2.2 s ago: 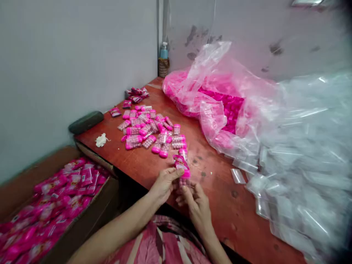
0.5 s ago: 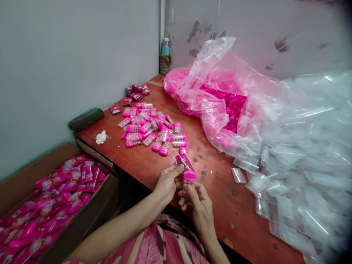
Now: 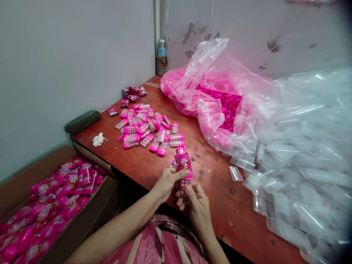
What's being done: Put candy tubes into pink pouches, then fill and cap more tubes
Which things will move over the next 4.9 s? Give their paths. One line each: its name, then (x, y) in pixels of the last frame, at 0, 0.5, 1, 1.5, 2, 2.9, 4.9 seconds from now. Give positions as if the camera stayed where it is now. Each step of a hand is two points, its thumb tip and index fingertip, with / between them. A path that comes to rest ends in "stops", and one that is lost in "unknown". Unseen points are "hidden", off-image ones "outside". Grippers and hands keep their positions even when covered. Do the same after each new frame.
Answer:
pink-capped candy tube: (185, 181) (186, 177) (182, 177) (109, 164) hidden hidden hidden
pink printed pouch: (183, 164) (185, 166) (178, 165) (103, 164) hidden hidden hidden
pink-capped candy tube: (181, 150) (181, 150) (181, 150) (181, 150) (181, 150) (181, 150) (167, 176)
left hand: (188, 170)/(187, 178) (191, 175)/(190, 181) (184, 172)/(185, 178) (109, 173)/(125, 164) (179, 174)/(181, 168) (179, 175)/(181, 170) (155, 155)/(157, 162)
right hand: (187, 186)/(184, 187) (188, 185)/(186, 188) (189, 187)/(186, 179) (187, 179)/(186, 184) (195, 184)/(193, 190) (188, 182)/(186, 185) (164, 180)/(164, 183)

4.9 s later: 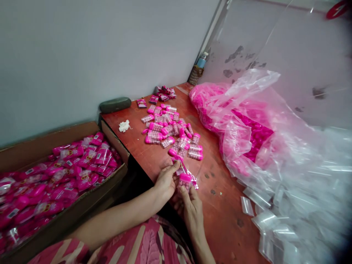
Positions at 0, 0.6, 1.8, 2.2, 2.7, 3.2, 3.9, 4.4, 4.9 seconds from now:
pink printed pouch: (179, 166) (189, 167) (188, 176) hidden hidden hidden hidden hidden hidden
pink-capped candy tube: (195, 155) (195, 155) (195, 155) (195, 155) (195, 155) (195, 155) (195, 155) (195, 153) (202, 168)
pink printed pouch: hidden hidden hidden hidden hidden hidden (195, 185) (185, 181) (179, 169)
stack of flat pink pouches: (192, 180) (192, 180) (192, 180) (192, 180) (192, 180) (192, 180) (200, 183) (189, 181) (189, 181)
left hand: (180, 160)/(178, 167) (193, 173)/(190, 177) (195, 187)/(192, 193) (151, 163)/(159, 155) (189, 185)/(193, 182) (190, 189)/(195, 180) (195, 188)/(198, 176) (191, 180)/(187, 185) (179, 164)/(178, 165)
right hand: (183, 187)/(179, 189) (185, 186)/(183, 189) (191, 191)/(191, 190) (202, 189)/(198, 191) (210, 197)/(204, 201) (208, 199)/(203, 204) (203, 184)/(205, 178) (190, 156)/(190, 150) (203, 168)/(211, 166)

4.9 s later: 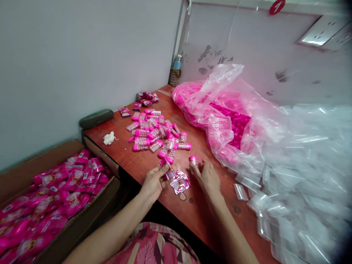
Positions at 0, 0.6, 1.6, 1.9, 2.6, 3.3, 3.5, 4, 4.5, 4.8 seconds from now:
pink-capped candy tube: (194, 164) (179, 182) (181, 182) (181, 182) (161, 168) hidden hidden hidden hidden hidden
pink printed pouch: (168, 171) (169, 169) (178, 165) (181, 167) (158, 165) hidden hidden hidden hidden hidden
pink-capped candy tube: (184, 146) (184, 146) (184, 146) (184, 146) (184, 146) (184, 146) (184, 146) (184, 146) (194, 164) (195, 162)
pink printed pouch: hidden hidden hidden hidden hidden hidden (188, 180) (174, 180) (167, 171) (163, 170)
stack of flat pink pouches: (180, 182) (180, 182) (180, 182) (180, 182) (180, 182) (180, 182) (190, 181) (181, 183) stops
left hand: (168, 166)/(167, 167) (166, 161)/(167, 163) (184, 171)/(181, 174) (186, 174)/(184, 179) (163, 173)/(166, 174) (182, 185)/(187, 181) (186, 185)/(188, 176) (178, 176)/(173, 184) (166, 167)/(166, 169) (162, 164)/(161, 165)
right hand: (194, 165)/(201, 162) (178, 184)/(177, 187) (178, 184)/(178, 187) (181, 184)/(178, 188) (183, 183)/(184, 183) (198, 186)/(195, 187) (191, 181)/(194, 175) (182, 149)/(180, 146) (198, 158)/(202, 155) (192, 162)/(199, 163)

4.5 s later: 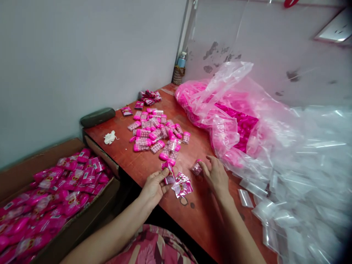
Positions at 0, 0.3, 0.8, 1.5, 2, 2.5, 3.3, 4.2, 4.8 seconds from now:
pink-capped candy tube: (197, 167) (198, 165) (181, 187) (181, 185) (183, 182) (182, 180) hidden hidden hidden
pink printed pouch: (169, 174) (165, 172) (171, 170) (177, 168) (181, 168) (179, 174) hidden hidden hidden
pink printed pouch: hidden hidden hidden hidden hidden hidden hidden (166, 181) (155, 172)
left hand: (168, 170)/(168, 172) (163, 167)/(162, 168) (167, 163)/(168, 166) (177, 165)/(177, 173) (185, 175)/(183, 183) (186, 183)/(187, 188) (185, 189)/(189, 184) (165, 176)/(165, 182) (153, 165)/(153, 169)
right hand: (202, 161)/(206, 157) (195, 165)/(202, 166) (184, 192)/(180, 187) (184, 189)/(181, 183) (185, 189)/(182, 186) (184, 190)/(185, 188) (202, 191)/(199, 191) (184, 178)/(189, 174) (179, 159)/(173, 156)

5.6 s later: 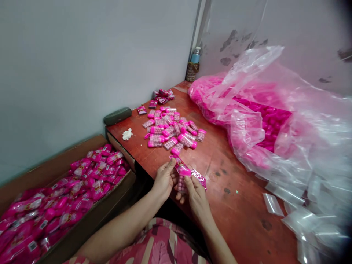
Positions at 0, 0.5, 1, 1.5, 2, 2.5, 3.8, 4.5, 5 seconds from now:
pink-capped candy tube: (183, 180) (185, 181) (185, 177) (161, 162) hidden hidden hidden hidden hidden
pink printed pouch: (179, 165) (182, 162) (185, 165) (158, 159) hidden hidden hidden hidden hidden
pink-capped candy tube: (177, 150) (177, 150) (177, 150) (177, 150) (177, 150) (177, 150) (185, 159) (179, 178) (181, 177)
pink printed pouch: hidden hidden hidden hidden hidden (194, 177) (163, 169) (173, 162) (180, 163)
left hand: (176, 159)/(178, 166) (187, 168)/(185, 176) (189, 171)/(188, 180) (160, 165)/(164, 168) (203, 190)/(204, 181) (197, 181)/(195, 168) (161, 163)/(161, 164) (174, 162)/(173, 168) (184, 170)/(183, 178)
right hand: (186, 176)/(182, 182) (186, 178)/(183, 183) (188, 179)/(184, 182) (189, 180)/(191, 180) (225, 190)/(221, 194) (202, 177)/(205, 169) (184, 164)/(188, 166) (178, 181)/(176, 183) (181, 183)/(180, 185)

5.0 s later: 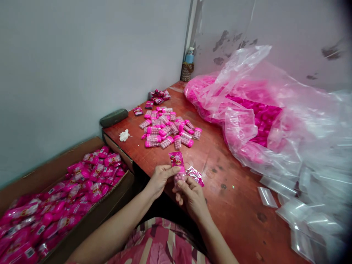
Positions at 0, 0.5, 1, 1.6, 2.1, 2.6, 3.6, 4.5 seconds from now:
pink printed pouch: (177, 161) (176, 163) (178, 164) (175, 168) hidden hidden hidden hidden
pink-capped candy tube: (178, 142) (178, 142) (178, 142) (178, 142) (178, 142) (178, 142) (178, 142) (180, 158)
pink printed pouch: hidden hidden hidden hidden hidden hidden (185, 185) (160, 161)
stack of flat pink pouches: (195, 176) (195, 176) (195, 176) (195, 176) (195, 176) (195, 176) (192, 180) (188, 186)
left hand: (180, 168)/(180, 176) (181, 168)/(180, 175) (183, 173)/(180, 179) (181, 178)/(182, 185) (192, 186)/(193, 172) (195, 184)/(199, 177) (189, 179)/(193, 184) (157, 157)/(157, 158)
right hand: (179, 181)/(178, 183) (178, 182)/(180, 182) (179, 181)/(179, 183) (180, 182)/(183, 181) (215, 181)/(213, 186) (206, 184)/(208, 176) (192, 178)/(193, 167) (179, 159)/(180, 168)

